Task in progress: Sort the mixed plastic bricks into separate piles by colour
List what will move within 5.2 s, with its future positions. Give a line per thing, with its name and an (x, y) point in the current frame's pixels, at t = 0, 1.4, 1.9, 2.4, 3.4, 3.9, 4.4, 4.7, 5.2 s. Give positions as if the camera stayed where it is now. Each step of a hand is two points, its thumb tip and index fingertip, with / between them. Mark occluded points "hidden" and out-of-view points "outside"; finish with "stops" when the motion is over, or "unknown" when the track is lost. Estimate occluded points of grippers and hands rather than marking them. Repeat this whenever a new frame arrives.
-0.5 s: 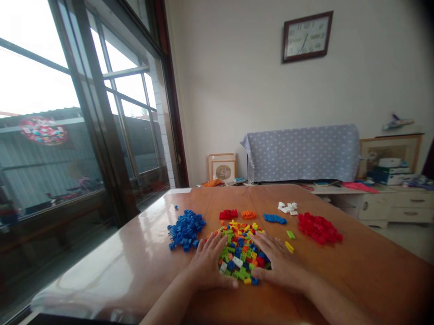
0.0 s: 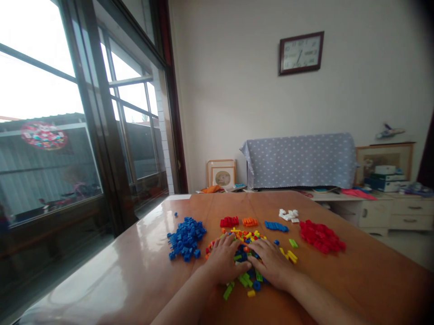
light blue brick: hidden hidden (240, 230) (264, 223) (272, 224) hidden hidden hidden hidden
small dark blue brick: hidden hidden (237, 231) (197, 224) (196, 220) hidden hidden hidden hidden
left hand: (251, 267)/(244, 243) (235, 230)/(235, 227) (238, 230)/(237, 230) (197, 223)/(197, 218) (196, 217)/(203, 213) (225, 217)/(228, 222) (223, 217)/(224, 220) stops
right hand: (251, 258)/(247, 248) (270, 228)/(274, 236) (245, 233)/(243, 234) (266, 221)/(266, 225) (270, 226)/(272, 231) (271, 255)/(264, 249) unknown

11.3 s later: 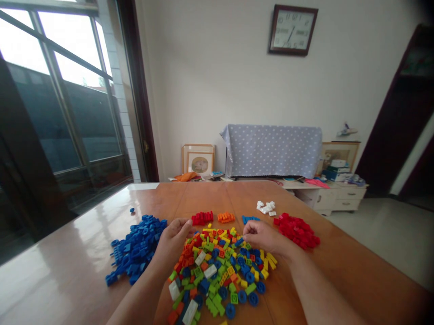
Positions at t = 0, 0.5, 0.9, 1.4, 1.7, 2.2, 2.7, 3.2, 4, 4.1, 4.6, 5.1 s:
left hand: (195, 220)/(194, 226) (197, 220)/(195, 227) (198, 221)/(195, 227) (198, 223)/(196, 229) (200, 230)/(200, 230) (204, 243)/(206, 235) (211, 258)/(215, 250) (213, 259)/(221, 250) (209, 235)/(211, 230) (205, 233)/(208, 229) (200, 244)/(204, 243) (200, 245)/(204, 247)
right hand: (246, 239)/(246, 238) (262, 218)/(264, 220) (260, 222)/(259, 222) (257, 223)/(257, 226) (234, 251)/(231, 241) (232, 250)/(229, 249) (245, 234)/(242, 238) (237, 242)/(235, 242) (232, 253)/(229, 255) (229, 253)/(227, 253) (219, 258)/(214, 251) (257, 226)/(255, 229)

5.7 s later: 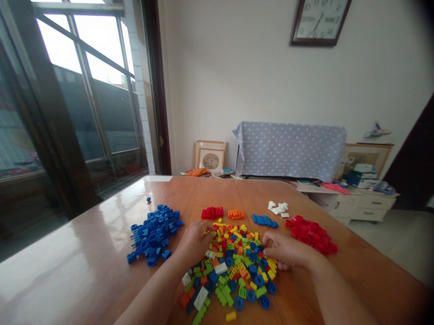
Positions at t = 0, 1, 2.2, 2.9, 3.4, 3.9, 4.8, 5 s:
left hand: (209, 234)/(214, 232) (203, 230)/(208, 228) (212, 234)/(216, 231) (229, 263)/(236, 253) (230, 267)/(238, 251) (230, 263)/(237, 249) (212, 238)/(217, 237) (203, 231)/(209, 227)
right hand: (265, 254)/(265, 249) (275, 231)/(279, 235) (260, 237)/(259, 237) (244, 259)/(239, 257) (248, 249)/(245, 252) (275, 230)/(274, 234) (247, 240)/(240, 235) (243, 238)/(237, 232)

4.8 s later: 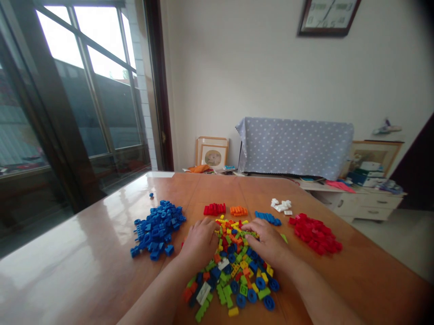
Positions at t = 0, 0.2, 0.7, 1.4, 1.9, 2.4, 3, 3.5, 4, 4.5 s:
lime green brick: hidden hidden hidden hidden hidden (265, 219) (282, 237) hidden hidden hidden
left hand: (215, 234)/(219, 233) (205, 227)/(211, 224) (204, 230)/(210, 230) (222, 237)/(226, 233) (218, 238)/(224, 235) (219, 237)/(224, 235) (218, 239)/(222, 239) (228, 229)/(228, 232) (236, 237)/(236, 237) (231, 233)/(232, 237)
right hand: (249, 237)/(242, 232) (246, 235)/(239, 229) (247, 239)/(241, 237) (244, 240)/(241, 238) (243, 241)/(239, 239) (269, 223)/(269, 226) (280, 232)/(286, 238) (264, 224)/(264, 228) (252, 237)/(249, 234) (274, 229)/(274, 233)

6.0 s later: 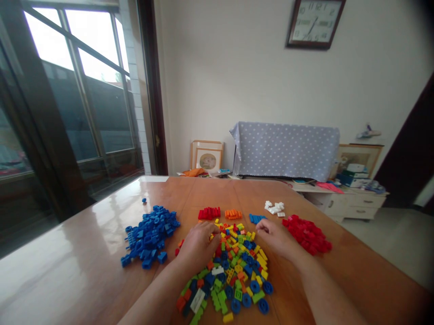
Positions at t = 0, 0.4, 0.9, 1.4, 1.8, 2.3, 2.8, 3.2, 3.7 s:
pile of mixed-colour plastic bricks: (229, 267) (228, 270) (228, 274) (227, 269) (222, 267) (220, 271) (221, 275) stops
left hand: (218, 235)/(220, 238) (228, 249)/(228, 240) (223, 255)/(225, 247) (206, 242)/(213, 243) (199, 231)/(207, 229) (209, 242)/(212, 239) (210, 243)/(209, 246) (197, 238)/(204, 237) (199, 242)/(205, 240)
right hand: (259, 232)/(258, 234) (251, 240)/(252, 245) (240, 243)/(232, 238) (252, 252)/(251, 249) (243, 317)/(230, 291) (232, 263)/(225, 258) (226, 243)/(223, 241) (219, 240)/(220, 244) (215, 243)/(216, 245)

